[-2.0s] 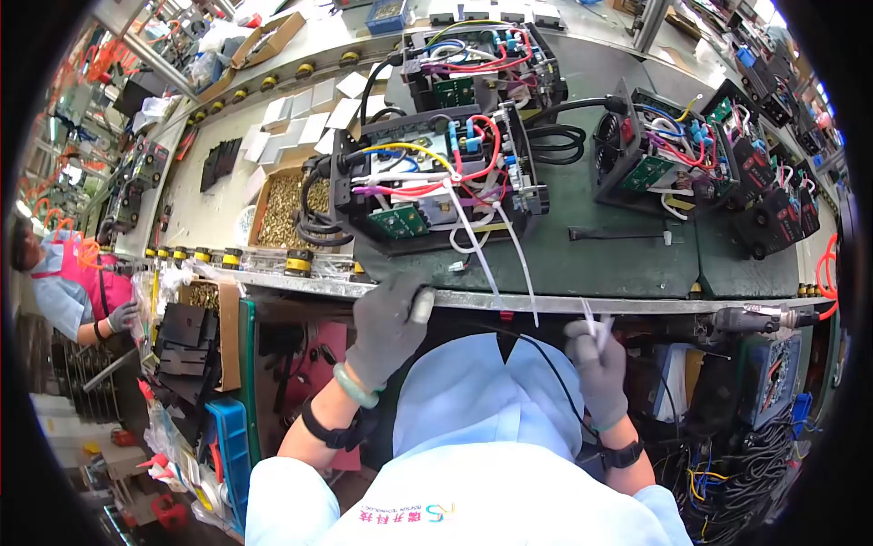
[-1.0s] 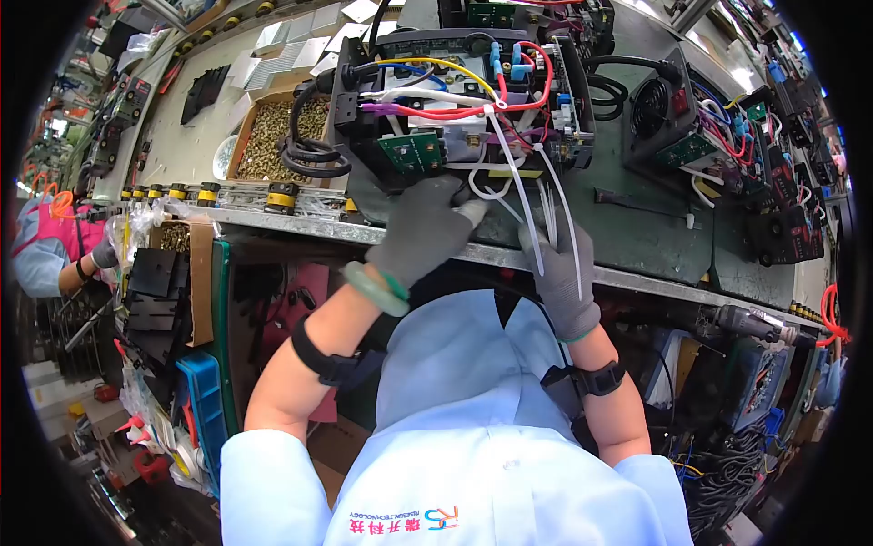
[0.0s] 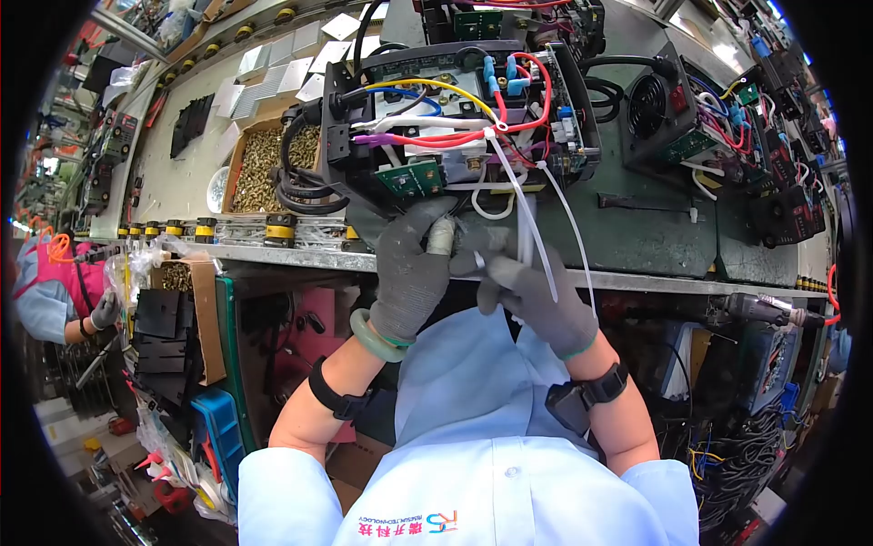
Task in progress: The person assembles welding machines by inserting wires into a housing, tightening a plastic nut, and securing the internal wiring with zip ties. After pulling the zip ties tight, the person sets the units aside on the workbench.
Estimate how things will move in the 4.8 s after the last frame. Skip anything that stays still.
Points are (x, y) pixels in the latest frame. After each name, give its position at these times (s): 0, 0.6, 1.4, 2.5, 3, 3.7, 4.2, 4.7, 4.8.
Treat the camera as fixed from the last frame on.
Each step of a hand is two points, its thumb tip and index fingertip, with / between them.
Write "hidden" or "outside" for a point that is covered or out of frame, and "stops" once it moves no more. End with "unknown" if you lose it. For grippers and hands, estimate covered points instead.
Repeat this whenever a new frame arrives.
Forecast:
bunch of white zip ties: (525, 235) (490, 203) (491, 242) (494, 273) (442, 450) (306, 201) (350, 40) (381, 36) (368, 47)
white zip tie: (476, 257) (449, 222) (461, 234) hidden (495, 238) stops
white zip tie: hidden hidden hidden (465, 273) (278, 238) (303, 69) (299, 44) (319, 47) hidden
left hand: (449, 219)/(454, 207) (437, 223)/(447, 201) (448, 226)/(451, 209) (453, 307)/(464, 293) (317, 205)/(332, 205) (354, 46)/(376, 96) (352, 86)/(349, 62) (340, 84)/(342, 70) (338, 87)/(343, 70)
right hand: (494, 253)/(473, 252) (453, 227)/(451, 238) (473, 264)/(466, 258) (469, 308)/(453, 325) (385, 403)/(326, 339) (343, 159)/(324, 130) (352, 47)/(349, 41) (342, 75)/(362, 56) (348, 77)/(365, 61)

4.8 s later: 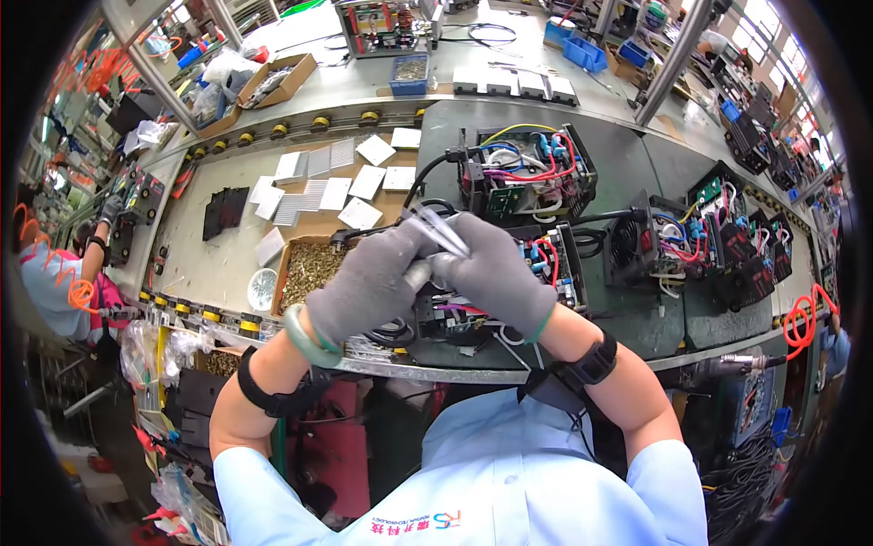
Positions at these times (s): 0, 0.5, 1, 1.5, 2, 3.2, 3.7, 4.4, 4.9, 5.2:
bunch of white zip ties: (442, 232) (395, 247) (396, 250) (667, 299) (659, 300) (627, 285) (657, 298) (682, 311) (643, 331) (672, 307)
left hand: (425, 266)/(427, 251) (433, 281)/(451, 252) (429, 252)/(424, 250) (630, 363)/(661, 338) (633, 293)/(625, 281) (634, 290)/(637, 297) (650, 285)/(649, 298) (645, 291)/(643, 289) (644, 288)/(645, 300) (643, 292)/(644, 287)
right hand: (432, 258)/(437, 239) (426, 270)/(428, 262) (437, 280)/(437, 252) (673, 314)/(659, 300) (661, 309)/(655, 305) (639, 295)/(635, 293) (653, 311)/(647, 306) (666, 316)/(659, 307) (653, 327)/(643, 313) (655, 308)/(655, 290)

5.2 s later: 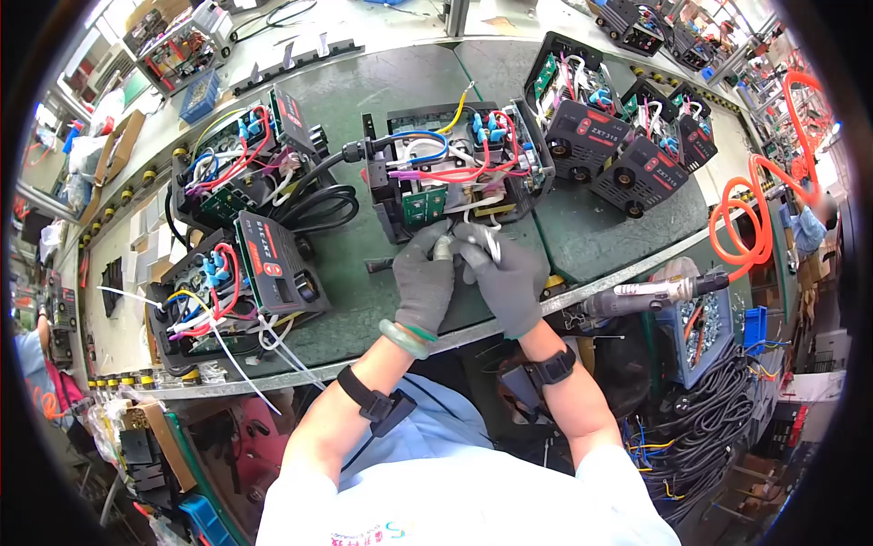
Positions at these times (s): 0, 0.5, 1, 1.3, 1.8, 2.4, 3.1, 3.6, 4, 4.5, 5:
bunch of white zip ties: (492, 246) (498, 217) (449, 248) (464, 249) (478, 251) (504, 240) (558, 248) (562, 236) (569, 237) (543, 197) (556, 199)
white zip tie: (452, 239) (456, 223) (456, 234) (457, 241) (458, 253) (476, 240) (515, 257) stops
white zip tie: hidden hidden hidden hidden hidden hidden (546, 240) (541, 223) (552, 220) (518, 197) (530, 203)
left hand: (446, 236)/(452, 229) (448, 237)/(454, 228) (447, 244)/(450, 229) (447, 245)/(448, 230) (446, 243)/(449, 227) (435, 272)/(460, 221) (517, 204)/(531, 181) (503, 197)/(520, 170) (488, 188)/(490, 169) (508, 187)/(500, 173) (529, 182)/(532, 166)
right hand: (463, 255)/(455, 231) (466, 229)/(458, 205) (459, 247)/(457, 227) (463, 256)/(463, 239) (465, 267)/(464, 279) (484, 254)/(482, 268) (545, 268)/(536, 246) (535, 247)/(536, 243) (546, 248)/(531, 233) (515, 206)/(504, 201) (527, 196)/(514, 195)

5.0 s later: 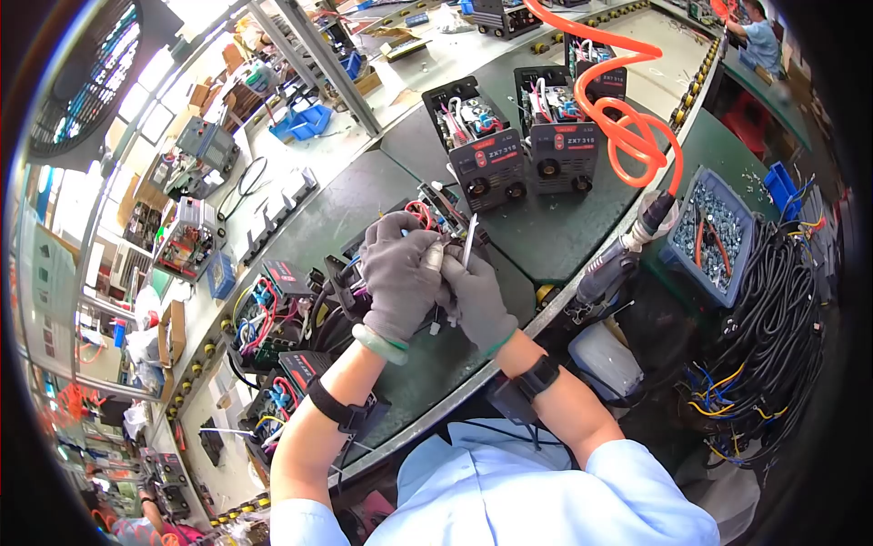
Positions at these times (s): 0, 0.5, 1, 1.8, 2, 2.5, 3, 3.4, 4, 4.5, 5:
bunch of white zip ties: (469, 242) (490, 249) (480, 232) (478, 257) (519, 238) (556, 304) (463, 262) (418, 257) (429, 236) (427, 222) (404, 256)
white zip tie: (447, 259) (454, 259) (445, 247) (450, 257) (462, 277) (465, 318) stops
white zip tie: hidden hidden hidden hidden hidden hidden (437, 263) (409, 253) (417, 252) (412, 244) (415, 253)
left hand: (436, 246)/(432, 233) (441, 257)/(439, 251) (439, 257)/(435, 248) (443, 261)/(444, 256) (445, 269)/(446, 265) (385, 257)/(381, 245) (405, 261)/(396, 253) (398, 247)/(391, 232) (411, 255)/(410, 251) (412, 254)/(410, 251) (404, 259)/(403, 250)
right hand: (445, 254)/(436, 260) (464, 268)/(453, 257) (449, 252)/(447, 224) (465, 251)/(457, 243) (487, 258)/(485, 274) (548, 291)/(537, 285) (452, 277)/(447, 276) (416, 265)/(416, 253) (424, 235)/(414, 227) (413, 246)/(406, 229) (418, 252)/(406, 238)

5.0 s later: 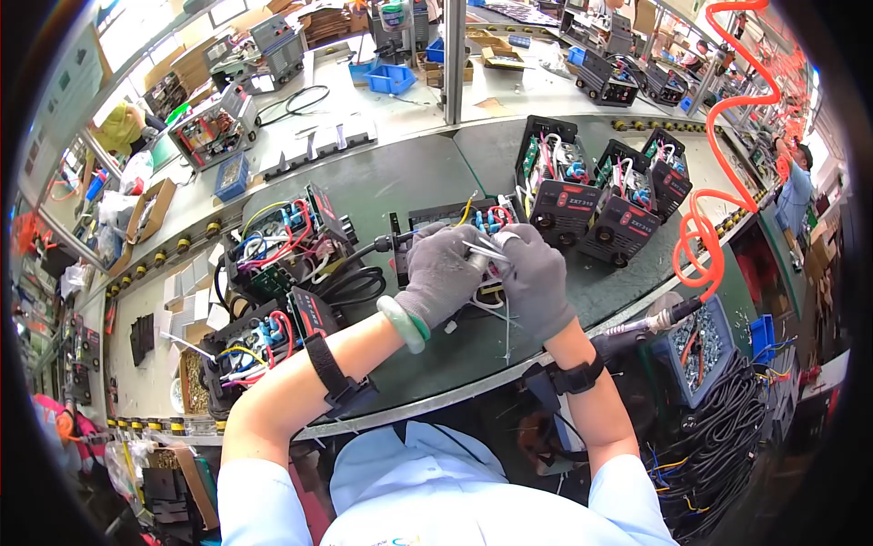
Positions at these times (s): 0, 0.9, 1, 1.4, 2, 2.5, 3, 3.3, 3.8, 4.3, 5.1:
bunch of white zip ties: (484, 251) (551, 275) (554, 280) (471, 284) (462, 264) (386, 280) (386, 280) (386, 271) (433, 201) (411, 209) (435, 199)
white zip tie: (493, 253) (502, 273) hidden hidden hidden (515, 291) stops
white zip tie: hidden hidden hidden (444, 274) (415, 215) (403, 237) (405, 221) (402, 206) (411, 220) (411, 217) (413, 213)
left hand: (478, 253)/(480, 245) (479, 255)/(482, 236) (503, 280)/(509, 259) (425, 242)/(425, 259) (403, 196)/(411, 216) (404, 206)/(396, 245) (409, 208)/(407, 234) (415, 209)/(410, 219) (402, 226)/(401, 220) (398, 230)/(397, 219) (398, 236)/(399, 233)
right hand: (498, 253)/(495, 236) (533, 299)/(519, 294) (534, 302)/(513, 307) (454, 291)/(428, 288) (446, 268)/(438, 247) (409, 275)/(403, 259) (409, 274)/(404, 259) (405, 265)/(402, 252) (417, 219)/(415, 210) (407, 220)/(409, 206) (418, 217)/(415, 222)

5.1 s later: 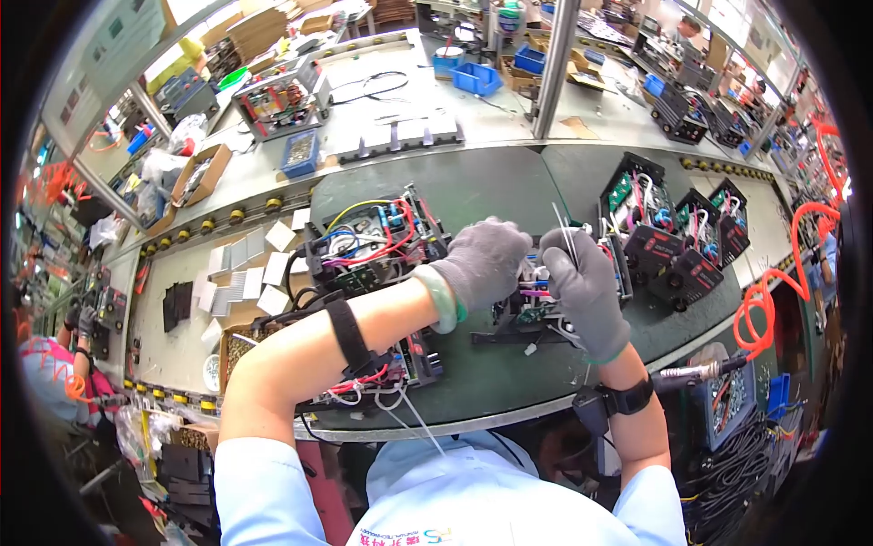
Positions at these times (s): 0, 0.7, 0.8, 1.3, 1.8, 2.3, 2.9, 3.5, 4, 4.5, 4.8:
bunch of white zip ties: (567, 239) (538, 251) (491, 256) (416, 261) hidden hidden hidden hidden hidden hidden hidden
white zip tie: (535, 243) (518, 230) stops
white zip tie: hidden hidden hidden (410, 251) (384, 247) (393, 250) (389, 244) (396, 269) (402, 262) (392, 247) (402, 225)
left hand: (511, 262)/(511, 257) (437, 185)/(443, 176) (399, 177)/(403, 175) (388, 257)/(378, 246) (378, 247)/(374, 228) (381, 231)/(378, 233) (386, 231)/(383, 230) (386, 223)/(374, 225) (382, 227)/(375, 233) (385, 244)/(383, 242) (387, 246)/(383, 242)
right hand: (549, 253)/(542, 256) (526, 265)/(507, 254) (485, 275)/(466, 261) (419, 281)/(406, 276) (398, 263)/(386, 259) (398, 265)/(388, 260) (391, 242)/(382, 246) (407, 272)/(402, 273) (410, 273)/(410, 259) (398, 244)/(393, 233) (391, 236)/(395, 210)

